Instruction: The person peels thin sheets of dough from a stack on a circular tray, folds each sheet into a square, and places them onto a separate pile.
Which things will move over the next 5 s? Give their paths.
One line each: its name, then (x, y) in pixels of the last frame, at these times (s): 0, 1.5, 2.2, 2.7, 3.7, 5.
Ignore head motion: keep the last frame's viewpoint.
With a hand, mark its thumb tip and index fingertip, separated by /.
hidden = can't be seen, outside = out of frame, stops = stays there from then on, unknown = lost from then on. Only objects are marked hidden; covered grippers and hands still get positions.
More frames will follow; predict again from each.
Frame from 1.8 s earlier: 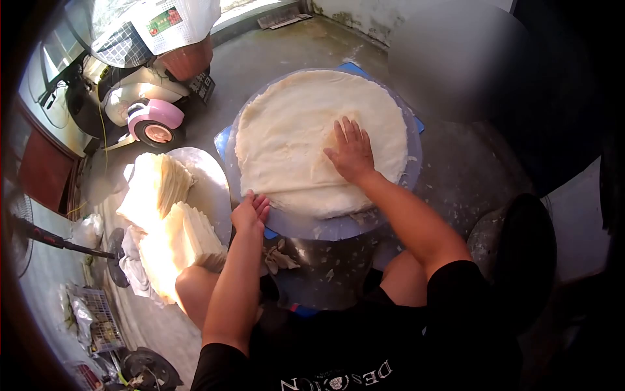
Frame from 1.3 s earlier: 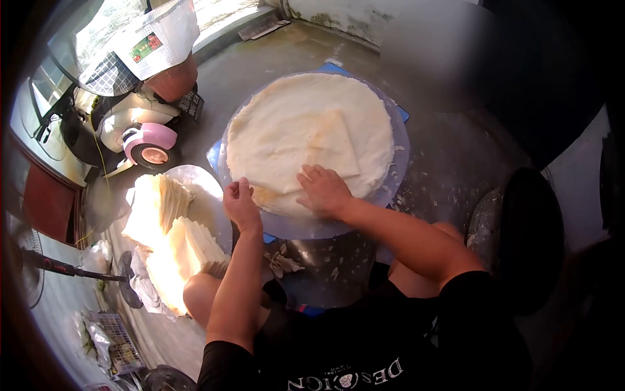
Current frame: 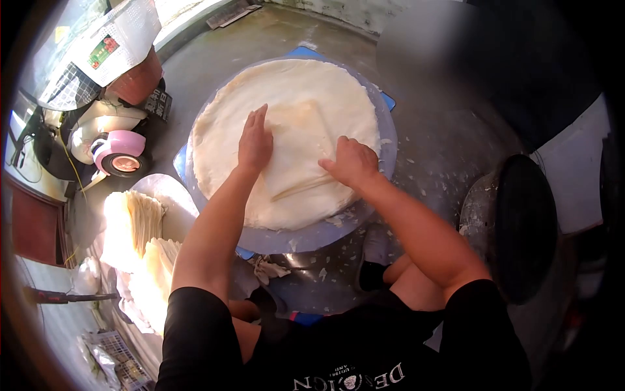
thin dough sheet: (296, 152) (162, 289) (160, 286) (155, 289) stops
left hand: (267, 133)/(265, 110) (147, 334)/(149, 321) (168, 313)/(141, 304) (191, 244)/(174, 216) (271, 229)/(270, 208) (266, 241)/(267, 218)
right hand: (328, 162)/(338, 156) (144, 255)/(142, 248) (170, 260)/(154, 249) (343, 135)/(342, 123) (367, 114)/(370, 106) (357, 93)/(358, 93)

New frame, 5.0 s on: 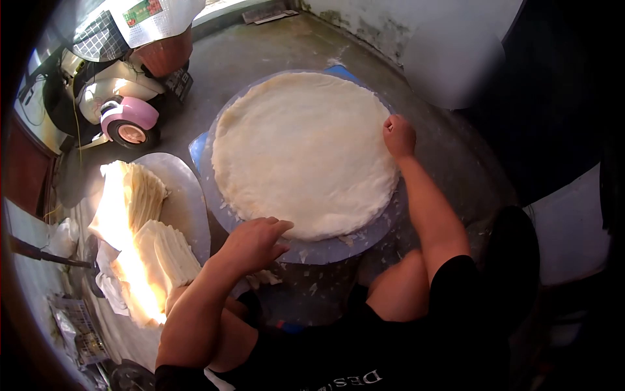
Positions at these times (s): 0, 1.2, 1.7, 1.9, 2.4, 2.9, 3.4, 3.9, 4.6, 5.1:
thin dough sheet: (304, 154) (302, 155) (297, 149) (265, 157) (238, 205) (268, 163) (359, 241) (326, 219) (301, 107) (317, 204)
left hand: (284, 248)/(288, 226) (280, 251)/(285, 230) (254, 175)/(254, 147) (244, 134)/(242, 98) (195, 190)/(194, 181) (166, 292)/(194, 206) (350, 288)/(359, 212) (381, 238)/(403, 146) outside (263, 279)/(268, 275)
right hand: (388, 124)/(388, 124) (367, 115)/(368, 109) (283, 146)/(270, 128) (261, 201)/(234, 181) (282, 316)/(225, 286) unknown

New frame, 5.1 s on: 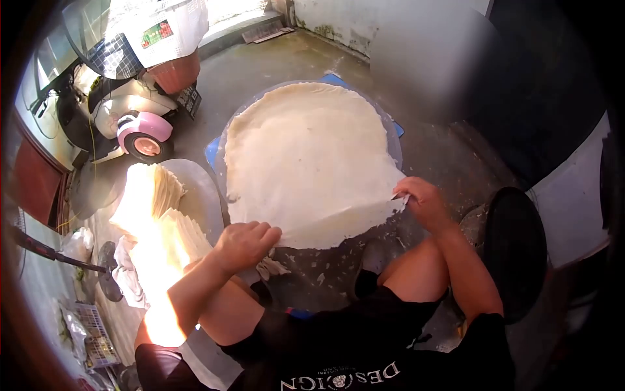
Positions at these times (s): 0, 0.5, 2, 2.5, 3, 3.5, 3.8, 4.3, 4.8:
thin dough sheet: (311, 176) (312, 173) (304, 166) (303, 166) (301, 168) (311, 167) (331, 161) stops
left hand: (268, 240)/(272, 236) (283, 177)/(281, 161) (357, 223)/(363, 205) (340, 220)/(338, 195) (271, 198)/(265, 199) (250, 183)/(247, 188) (330, 187)/(326, 183) (311, 196)/(313, 194) (322, 158)/(321, 134)
right hand: (413, 191)/(405, 183) (406, 188)/(405, 190) (355, 162)/(351, 157) (336, 151)/(335, 150) (345, 149)/(342, 144) (353, 155)/(352, 152) (340, 161)/(341, 169) (352, 188)/(350, 179) (352, 186)/(356, 178)

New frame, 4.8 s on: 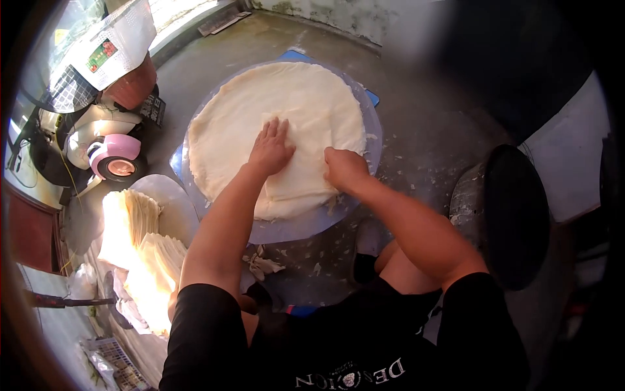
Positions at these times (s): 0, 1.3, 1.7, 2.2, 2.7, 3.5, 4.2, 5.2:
thin dough sheet: (301, 152) (254, 155) (96, 285) (145, 295) (150, 292) (153, 283) stops
thin dough sheet: hidden (238, 156) (238, 156) (238, 156) (238, 156) (238, 156) (269, 138) (265, 140)
left hand: (291, 146)/(285, 120) (228, 282)/(224, 249) (146, 308)/(158, 280) (167, 298)/(174, 284) (157, 294)/(133, 287) (147, 283)/(123, 266) (253, 202)/(247, 179) (252, 210)/(248, 187)
right hand: (329, 172)/(332, 162) (260, 132)/(261, 116) (83, 238)/(82, 233) (142, 254)/(143, 248) (164, 278)/(145, 260) (312, 123)/(311, 114) (355, 109)/(360, 106) (348, 97)/(349, 98)

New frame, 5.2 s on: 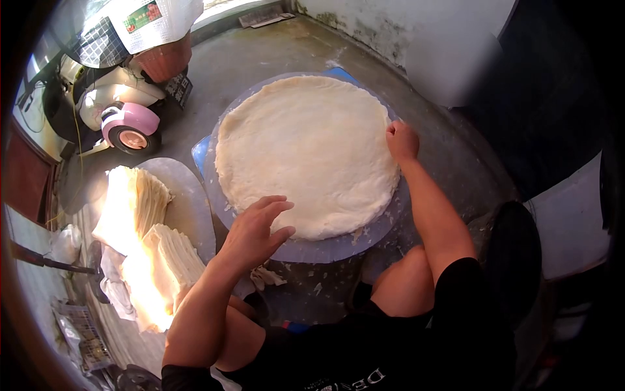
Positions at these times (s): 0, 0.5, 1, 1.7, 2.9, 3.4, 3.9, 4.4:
thin dough sheet: (307, 156) (307, 158) (308, 157) (288, 163) (265, 246) (287, 204) (278, 128) (312, 188)
left hand: (290, 230)/(289, 205) (290, 232)/(288, 207) (291, 236)/(292, 213) (279, 222)/(277, 197) (212, 217)/(212, 201) (95, 161)/(98, 156) (132, 44)/(143, 40) (207, 196)/(210, 185)
right hand: (390, 131)/(390, 132) (387, 125)/(389, 127) (370, 117)/(368, 110) (278, 151)/(263, 130) (328, 349)/(278, 340) (500, 261)/(426, 148) (418, 24)/(403, 22) (416, 145)/(410, 141)

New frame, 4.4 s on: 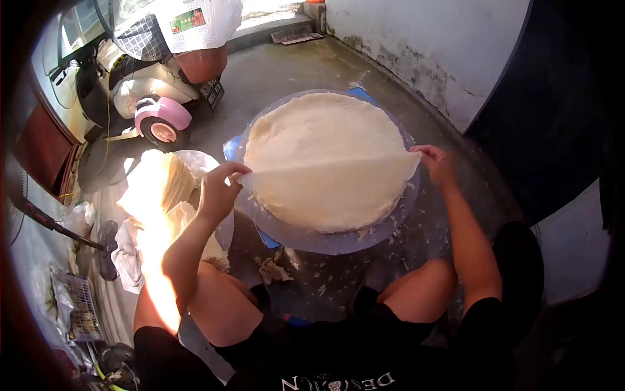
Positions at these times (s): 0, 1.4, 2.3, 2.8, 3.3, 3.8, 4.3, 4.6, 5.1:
thin dough sheet: (327, 176) (318, 173) (303, 173) (314, 174) (311, 134) (333, 127) (339, 168) (334, 166) (320, 163)
left hand: (239, 176)/(243, 168) (253, 189)/(248, 183) (255, 196)/(247, 187) (250, 192)/(244, 192) (264, 181)/(267, 187) (254, 153)/(268, 159) (262, 178)/(255, 171) (363, 219)/(368, 187) (358, 228)/(364, 214)
right hand: (418, 155)/(414, 151) (358, 139)/(357, 138) (305, 126)/(303, 124) (264, 207)/(268, 190) (281, 80)/(284, 84) (418, 118)/(412, 113) (416, 187)/(414, 185) (405, 170)/(404, 166) (331, 184)/(338, 178)

